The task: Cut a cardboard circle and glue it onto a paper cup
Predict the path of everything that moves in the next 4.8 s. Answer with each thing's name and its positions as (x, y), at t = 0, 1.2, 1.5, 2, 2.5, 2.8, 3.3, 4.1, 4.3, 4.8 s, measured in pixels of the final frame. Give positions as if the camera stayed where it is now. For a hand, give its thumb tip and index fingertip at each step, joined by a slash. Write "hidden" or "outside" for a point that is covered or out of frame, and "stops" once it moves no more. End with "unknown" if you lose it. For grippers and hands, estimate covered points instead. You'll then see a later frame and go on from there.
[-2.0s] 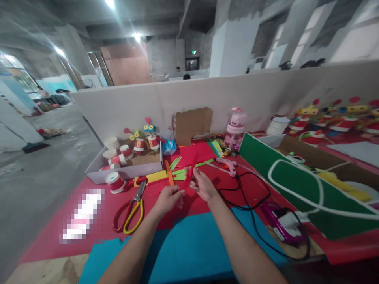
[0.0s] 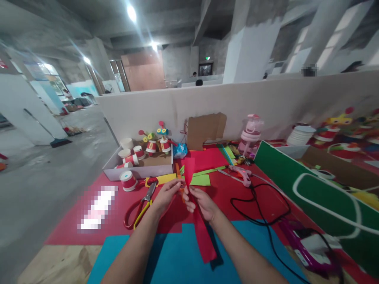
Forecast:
red paper strip: (196, 207) (194, 210) (190, 217) (195, 219) (187, 164) (190, 180) (191, 184) stops
left hand: (182, 182)/(184, 186) (181, 187)/(181, 192) (184, 185)/(182, 186) (178, 182)/(182, 185) (164, 172)/(162, 174) (179, 180)/(174, 180) (184, 184)/(183, 187) (186, 185)/(183, 188) stops
right hand: (189, 188)/(188, 192) (182, 191)/(180, 197) (182, 189)/(182, 188) (179, 196)/(178, 202) (190, 183)/(188, 177) (194, 180)/(195, 183) (189, 183)/(189, 184) (190, 182)/(192, 182) (190, 182)/(191, 183) (189, 183)/(190, 186)

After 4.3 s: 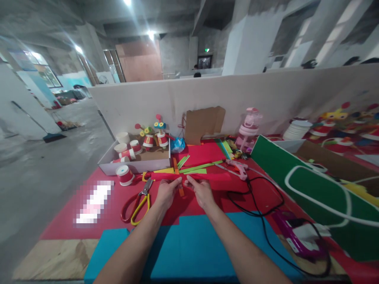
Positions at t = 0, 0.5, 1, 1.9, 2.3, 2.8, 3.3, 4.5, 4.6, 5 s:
red paper strip: (188, 177) (188, 178) (186, 178) (180, 175) (178, 174) (178, 174) (179, 172) (186, 179) (186, 180) (183, 178)
left hand: (183, 179)/(181, 182) (184, 180)/(183, 181) (183, 177)/(180, 180) (180, 176)/(177, 179) (176, 174)/(174, 177) (176, 174)/(173, 177) (174, 174)/(171, 175) (183, 180)/(181, 183) (183, 180)/(181, 184) (181, 178)/(178, 183)
right hand: (187, 176)/(189, 177) (187, 176)/(188, 179) (187, 175)/(187, 180) (193, 172)/(193, 177) (196, 170)/(197, 175) (196, 171)/(197, 176) (202, 168)/(205, 173) (183, 177)/(184, 190) (184, 177)/(184, 189) (190, 173)/(191, 186)

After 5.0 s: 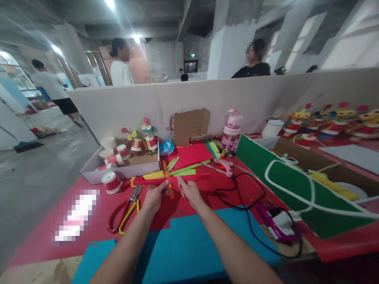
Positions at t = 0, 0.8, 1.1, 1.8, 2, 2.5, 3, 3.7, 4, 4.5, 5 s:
red paper strip: (172, 180) (167, 170) (175, 180) (182, 181) (184, 180) (187, 177) (191, 176) (192, 176) (195, 171) (181, 172) (177, 161)
left hand: (170, 180)/(168, 186) (158, 175)/(154, 179) (172, 180)/(170, 186) (171, 180)/(170, 186) (168, 178)/(167, 183) (160, 175)/(158, 179) (157, 173)/(158, 179) (163, 176)/(160, 181) (167, 180)/(165, 184) (156, 178)/(153, 182) (160, 177)/(157, 176)
right hand: (178, 175)/(180, 188) (208, 165)/(204, 174) (170, 182)/(171, 191) (176, 179)/(177, 187) (178, 179)/(179, 187) (182, 176)/(183, 181) (183, 175)/(185, 180) (182, 175)/(184, 183) (190, 170)/(192, 177) (211, 161)/(211, 169) (201, 164)/(195, 166)

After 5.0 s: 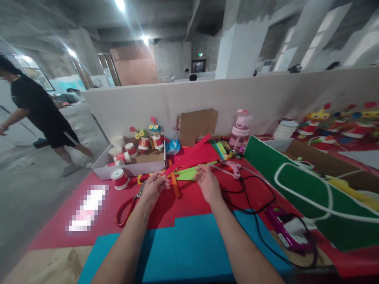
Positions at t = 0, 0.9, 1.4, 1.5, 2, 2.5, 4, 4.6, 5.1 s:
red paper strip: (182, 160) (205, 162) (197, 170) (188, 179) (179, 189) (180, 189) (179, 176) (175, 201) (178, 200)
left hand: (166, 175)/(162, 175) (179, 179)/(180, 184) (184, 190)/(180, 198) (183, 190)/(182, 196) (184, 188)/(183, 194) (186, 191)/(185, 200) (162, 178)/(156, 184) (171, 182)/(166, 191) (175, 203)/(178, 200)
right hand: (207, 165)/(201, 166) (193, 171)/(191, 176) (192, 171)/(192, 178) (189, 172)/(190, 179) (180, 180)/(183, 187) (186, 175)/(188, 181) (211, 164)/(211, 171) (180, 204)/(179, 202) (182, 203)/(179, 201)

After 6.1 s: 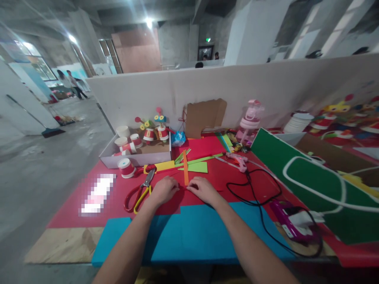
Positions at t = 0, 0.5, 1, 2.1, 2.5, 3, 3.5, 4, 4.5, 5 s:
red paper strip: (182, 191) (182, 190) (183, 190) (182, 181) (182, 182) (182, 180) (186, 171) (187, 173) (188, 170) (189, 174)
left hand: (178, 188)/(178, 190) (176, 188)/(177, 186) (176, 189)/(177, 188) (177, 181)/(180, 181) (181, 186)/(180, 183) (176, 183)/(179, 184) (171, 176)/(173, 177) (173, 175)/(174, 177) (179, 178)/(179, 180) (185, 180)/(184, 183)
right hand: (187, 187)/(189, 189) (187, 188)/(189, 187) (188, 187)/(189, 188) (188, 182)/(184, 179) (184, 184)/(180, 179) (186, 182)/(183, 179) (204, 165)/(205, 158) (203, 168)/(206, 171) (186, 178)/(186, 176) (188, 174)/(187, 176)

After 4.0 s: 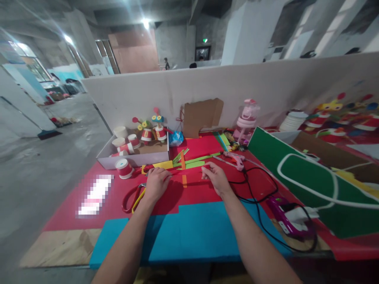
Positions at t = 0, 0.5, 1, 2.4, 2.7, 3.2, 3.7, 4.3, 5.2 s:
red paper strip: (185, 172) (186, 169) (186, 174) (185, 178) (186, 178) (177, 178) (180, 177) (181, 177) (180, 182)
left hand: (171, 175)/(172, 177) (176, 177)/(177, 179) (183, 179)/(182, 183) (181, 182)/(179, 186) (181, 182)/(181, 184) (170, 179)/(171, 182) (171, 177)/(172, 180) (170, 178)/(172, 181) (174, 183)/(175, 185)
right hand: (201, 167)/(203, 170) (183, 177)/(184, 175) (185, 174)/(184, 175) (188, 174)/(190, 177) (184, 175)/(186, 180) (194, 180)/(191, 176) (194, 177)/(194, 178) (193, 175)/(196, 170) (181, 186)/(180, 175)

